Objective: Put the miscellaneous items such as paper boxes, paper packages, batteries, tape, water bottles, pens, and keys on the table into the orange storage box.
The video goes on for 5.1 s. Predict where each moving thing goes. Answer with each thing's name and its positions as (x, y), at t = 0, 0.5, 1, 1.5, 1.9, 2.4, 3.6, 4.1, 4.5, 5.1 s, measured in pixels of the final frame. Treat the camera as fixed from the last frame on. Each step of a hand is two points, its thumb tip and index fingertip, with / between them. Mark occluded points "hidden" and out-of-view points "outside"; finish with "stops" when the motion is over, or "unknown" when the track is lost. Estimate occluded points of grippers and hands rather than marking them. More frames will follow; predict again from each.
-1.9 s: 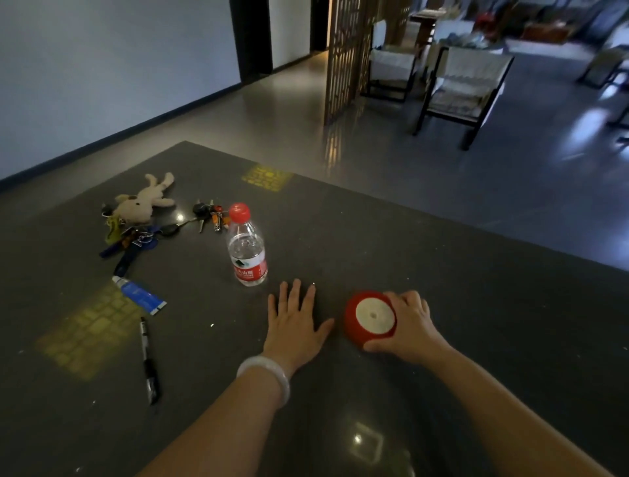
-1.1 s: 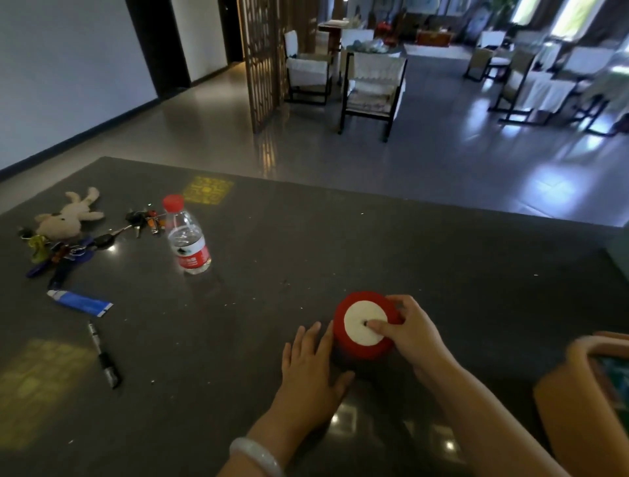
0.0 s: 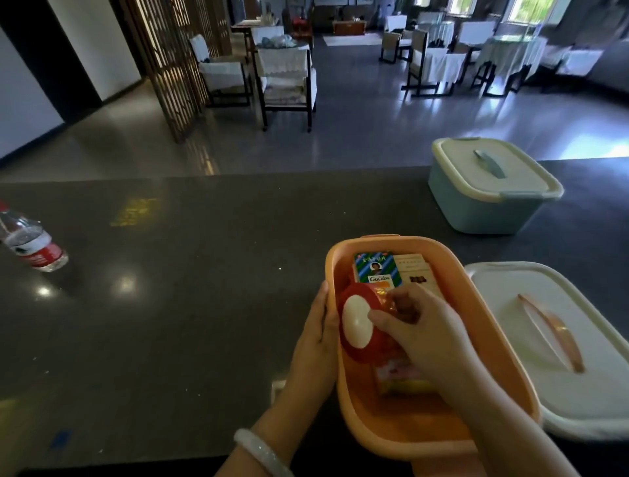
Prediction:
red tape roll with white core: (362, 323) (350, 336) (349, 341) (351, 345) (350, 345) (352, 332) stops
clear water bottle with red cap: (31, 241) (31, 241) (31, 241) (31, 241) (31, 241) (31, 241) (31, 241) (30, 238) (40, 248) (134, 236)
left hand: (337, 298)/(334, 276) (334, 302)/(325, 279) (334, 304)/(326, 281) (335, 306)/(326, 280) (334, 307)/(325, 281) (337, 304)/(325, 279) (76, 313)/(42, 299) (87, 319)/(48, 302) (91, 320)/(50, 304) (95, 307)/(78, 294)
right hand: (369, 312)/(385, 292) (345, 339)/(354, 311) (357, 349)/(348, 313) (363, 357)/(348, 323) (363, 359)/(349, 322) (362, 350)/(353, 320) (85, 270)/(97, 249) (14, 265)/(49, 233) (28, 265)/(41, 240) (118, 255)/(134, 234)

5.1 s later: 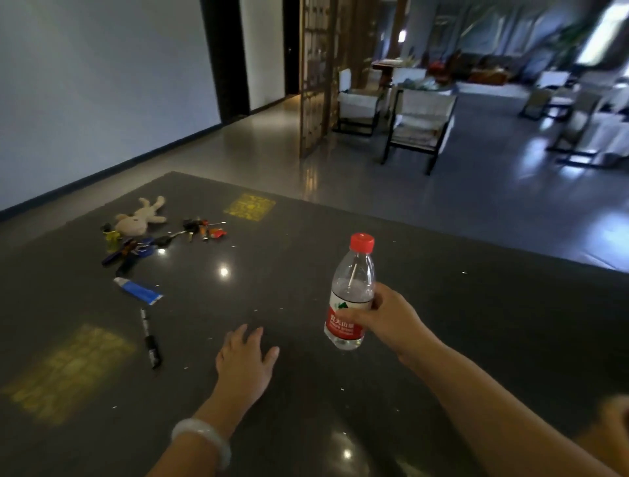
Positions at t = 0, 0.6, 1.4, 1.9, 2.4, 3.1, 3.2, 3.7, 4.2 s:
clear water bottle with red cap: (352, 295) outside outside outside outside outside outside outside outside
left hand: (275, 344)/(258, 321) outside outside outside outside outside outside outside outside
right hand: (338, 314)/(348, 290) outside outside outside outside outside outside outside outside

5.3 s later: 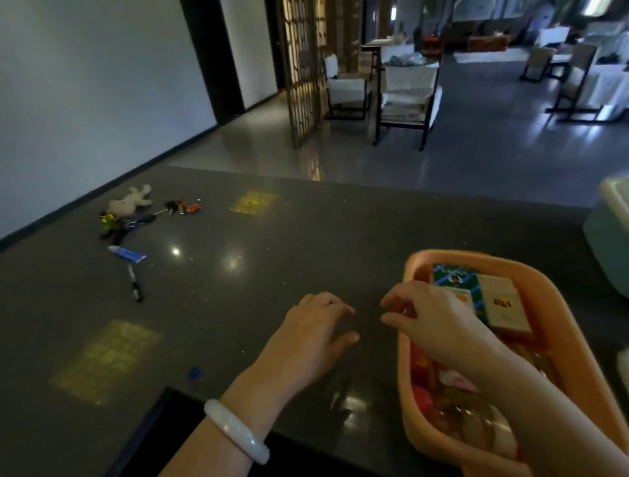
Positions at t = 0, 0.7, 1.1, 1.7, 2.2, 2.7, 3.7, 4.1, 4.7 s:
black pen: (134, 282) (134, 282) (134, 283) (149, 277) (197, 279) (318, 243) (475, 278) (474, 275) (468, 273)
blue tube: (128, 254) (128, 254) (128, 254) (133, 254) (153, 269) (263, 237) (424, 264) (424, 267) (468, 287)
left hand: (359, 332)/(359, 305) (125, 289)/(123, 287) (115, 282)/(115, 272) (125, 270)/(131, 245) (150, 270)/(153, 265) (262, 243)/(261, 244) (432, 283)/(428, 263) (430, 283)/(424, 262) (471, 298)/(469, 278)
right hand: (379, 316)/(376, 303) (142, 276)/(149, 269) (131, 290)/(144, 280) (150, 282)/(153, 278) (190, 281)/(194, 279) (310, 252)/(315, 251) (496, 282)/(494, 277) (496, 278)/(500, 273) (501, 289)/(499, 267)

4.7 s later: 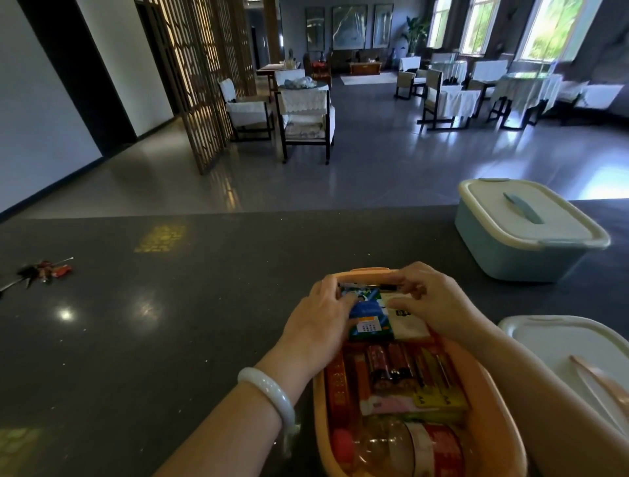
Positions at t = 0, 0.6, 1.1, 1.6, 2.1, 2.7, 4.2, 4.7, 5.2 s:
blue tube: (362, 307) (376, 300) (374, 294) stops
key bunch with red and orange charms: (44, 271) (44, 271) (44, 271) (44, 271) (44, 271) (44, 271) (32, 275) (30, 289) (41, 294)
left hand: (365, 317)/(361, 297) (343, 307)/(337, 284) (331, 305)/(327, 283) (330, 305)/(323, 282) (332, 303)/(326, 279) (195, 324)/(183, 307) (11, 325)/outside (9, 325)/outside outside
right hand: (389, 300)/(384, 280) (396, 306)/(392, 288) (394, 300)/(393, 285) (396, 299)/(394, 285) (391, 298)/(391, 283) (224, 304)/(220, 284) (26, 294)/(31, 280) (15, 305)/(17, 279) (34, 296)/(36, 287)

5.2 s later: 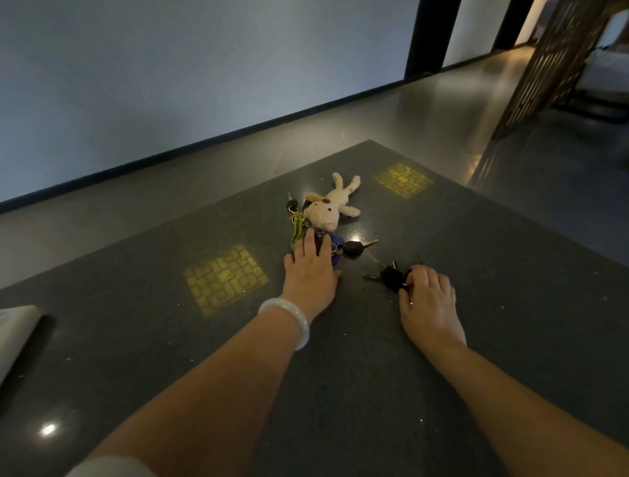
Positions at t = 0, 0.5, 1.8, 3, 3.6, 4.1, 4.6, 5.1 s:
key bunch with red and orange charms: (399, 279) (412, 315) hidden hidden hidden hidden hidden hidden
key bunch with blue fobs and black strap: (331, 247) (340, 299) hidden hidden hidden hidden hidden hidden
left hand: (338, 271)/(326, 234) (333, 329)/(342, 299) unknown
right hand: (403, 290)/(408, 278) (418, 327)/(418, 311) unknown

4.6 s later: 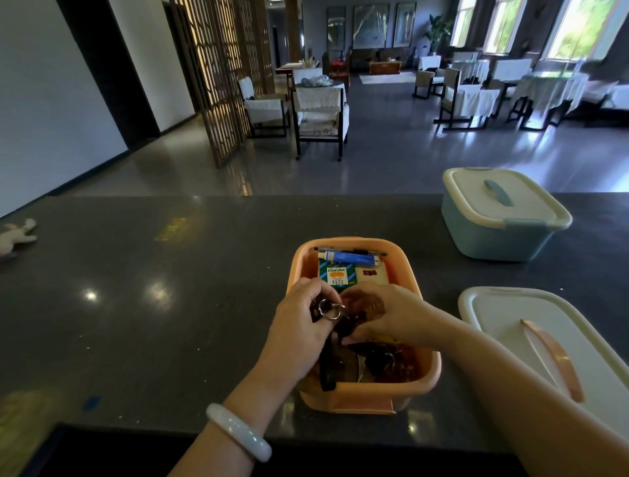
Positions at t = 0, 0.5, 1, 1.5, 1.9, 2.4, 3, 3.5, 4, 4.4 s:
key bunch with blue fobs and black strap: (334, 320) (363, 314) (357, 347) (360, 344) (357, 345) (356, 340) (355, 341) (345, 342) (345, 342) hidden
left hand: (341, 308)/(344, 300) (370, 310)/(368, 298) (334, 342)/(360, 326) (346, 359)/(360, 353) (350, 364)/(360, 334) (352, 357)/(350, 328) (349, 354)/(351, 326) (324, 314)/(320, 299) (176, 322)/(166, 299) (52, 318)/(43, 299)
right hand: (345, 334)/(336, 297) (379, 336)/(375, 315) (384, 353)/(371, 328) (372, 355)/(361, 325) (374, 340)/(367, 318) (371, 341)/(367, 323) (372, 363)/(364, 326) (355, 315)/(353, 306) (219, 298)/(212, 280) (116, 289)/(110, 275)

